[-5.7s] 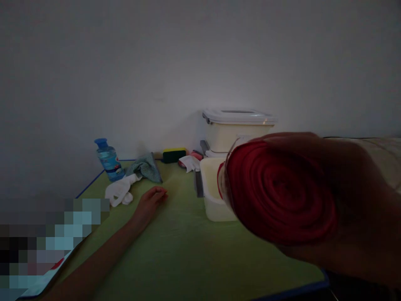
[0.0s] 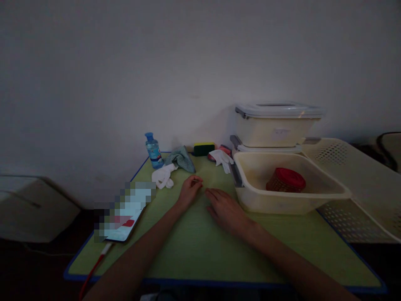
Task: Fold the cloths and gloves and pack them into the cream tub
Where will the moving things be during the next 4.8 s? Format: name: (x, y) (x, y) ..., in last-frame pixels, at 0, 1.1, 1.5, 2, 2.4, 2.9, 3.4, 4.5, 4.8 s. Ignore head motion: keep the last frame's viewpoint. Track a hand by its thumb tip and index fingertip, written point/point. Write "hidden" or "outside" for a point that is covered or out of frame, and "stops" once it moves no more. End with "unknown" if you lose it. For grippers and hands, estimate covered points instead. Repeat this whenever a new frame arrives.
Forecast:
grey-green cloth: (180, 159) (183, 156) (189, 143) (181, 156) stops
yellow and green sponge: (204, 149) (204, 149) (204, 149) (211, 163) (211, 163) (194, 152) (187, 149) stops
white glove: (221, 159) (221, 159) (221, 159) (221, 159) (221, 159) (221, 159) (224, 161) (200, 154) (200, 154)
pink cloth with grey trim: (225, 150) (225, 150) (225, 150) (225, 150) (225, 150) (225, 150) (225, 150) (222, 156) (216, 157)
left hand: (201, 182)/(201, 181) (193, 168)/(196, 164) (182, 146)/(183, 141) (203, 167)/(205, 151) (202, 164)/(203, 162) (190, 159)/(189, 156) (219, 167)/(222, 153) (220, 168)/(223, 157) (218, 168)/(216, 159)

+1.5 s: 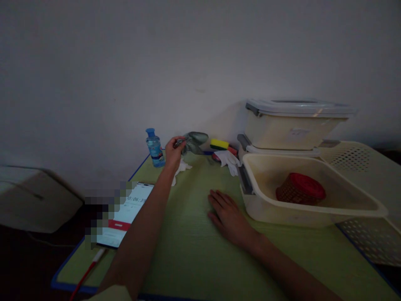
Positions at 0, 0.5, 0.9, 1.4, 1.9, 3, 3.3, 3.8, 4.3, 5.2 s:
grey-green cloth: (194, 141) (176, 160) stops
yellow and green sponge: (219, 145) (216, 164) (217, 165) (198, 151) (190, 149) stops
white glove: (229, 161) (229, 161) (229, 161) (229, 161) (231, 162) (210, 155) stops
pink cloth with grey trim: (232, 151) (232, 151) (232, 151) (232, 151) (232, 151) (228, 156) (220, 157) (211, 169) (200, 183) (209, 189)
left hand: (186, 144)/(187, 139) (207, 167)/(209, 150) (206, 164)/(207, 162) (194, 158)/(192, 154) (224, 168)/(228, 153) (226, 170)/(229, 158) (222, 169)/(221, 159) unknown
right hand: (210, 213)/(208, 197) (210, 212)/(207, 197) (210, 212)/(207, 197) (210, 212)/(207, 197) (210, 212)/(207, 197) (210, 212)/(207, 197) (210, 213)/(207, 197) (209, 213)/(207, 197) (209, 213)/(207, 197) (213, 203)/(209, 199)

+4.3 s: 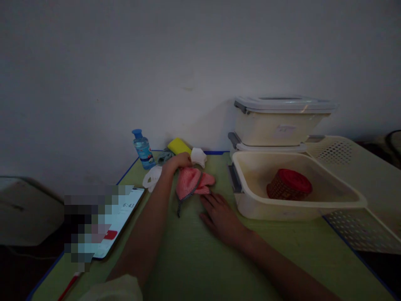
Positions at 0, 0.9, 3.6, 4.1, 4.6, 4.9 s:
pink cloth with grey trim: (192, 183) (201, 191) (193, 206) (198, 199) (196, 206) (199, 212)
left hand: (193, 164)/(193, 163) (198, 172)/(199, 172) unknown
right hand: (200, 214)/(198, 198) (204, 203)/(200, 200) (208, 221)/(206, 211) (218, 208)/(205, 199) (228, 216)/(209, 203) (231, 224)/(210, 213)

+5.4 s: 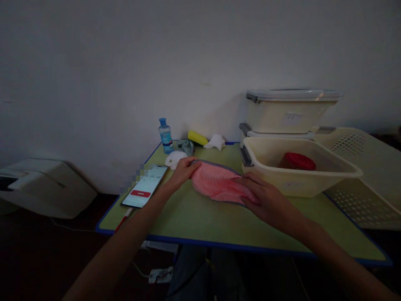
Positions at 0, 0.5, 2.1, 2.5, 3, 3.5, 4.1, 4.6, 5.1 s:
pink cloth with grey trim: (221, 185) (229, 188) (204, 201) (206, 205) (206, 202) stops
left hand: (202, 162)/(200, 166) (187, 145)/(189, 148) (173, 195)/(184, 189) (202, 188)/(207, 182) (199, 182)/(201, 171) (199, 184)/(193, 169) (195, 176)/(198, 169) (201, 187)/(200, 173) (191, 183)/(193, 171)
right hand: (243, 193)/(228, 180) (270, 169)/(257, 159) (245, 215)/(235, 215) (211, 190)/(198, 176) (207, 187)/(208, 172) unknown

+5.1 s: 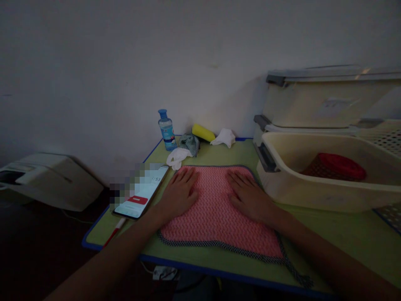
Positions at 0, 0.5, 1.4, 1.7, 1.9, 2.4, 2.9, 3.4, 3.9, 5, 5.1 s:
pink cloth with grey trim: (214, 207) (214, 210) (216, 207) (216, 208) (216, 208) (216, 208) (212, 213) (213, 210) (214, 213) (219, 229) (220, 232)
left hand: (195, 188)/(198, 173) (210, 212)/(216, 197) (196, 214)/(202, 195) (196, 214)/(201, 189) (195, 213)/(201, 188) (194, 215)/(201, 190) (205, 186)/(207, 173) (202, 186)/(197, 171) (198, 210)/(203, 184) (168, 270)/(208, 248) (163, 272)/(205, 255)
right hand: (230, 193)/(225, 176) (219, 210)/(213, 195) (236, 206)/(228, 193) (247, 197)/(247, 199) (246, 194)/(249, 198) (247, 190)/(247, 193) (217, 191)/(210, 176) (220, 188)/(224, 172) (227, 214)/(223, 184) (274, 285)/(234, 250) (279, 296)/(238, 260)

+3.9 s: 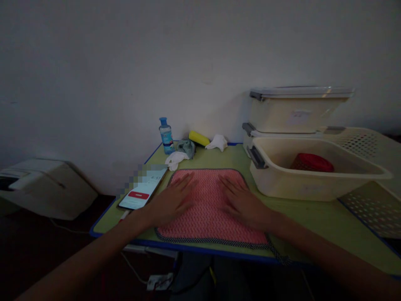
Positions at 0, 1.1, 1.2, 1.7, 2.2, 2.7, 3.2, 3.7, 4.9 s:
pink cloth with grey trim: (209, 206) (213, 218) (213, 220) (214, 227) (216, 219) (215, 218) stops
left hand: (195, 202)/(199, 181) (168, 255)/(203, 233) (164, 256)/(200, 238) (151, 256)/(176, 249) (174, 203)/(169, 209) (184, 188)/(184, 195) (186, 188)/(185, 193) (186, 190)/(182, 190) (184, 183)/(176, 194)
right hand: (219, 205)/(217, 181) (259, 262)/(224, 234) (262, 269)/(228, 239) (287, 267)/(269, 278) (267, 209)/(264, 214) (245, 193)/(243, 200) (248, 195)/(243, 200) (243, 196)/(241, 198) (242, 194)/(249, 202)

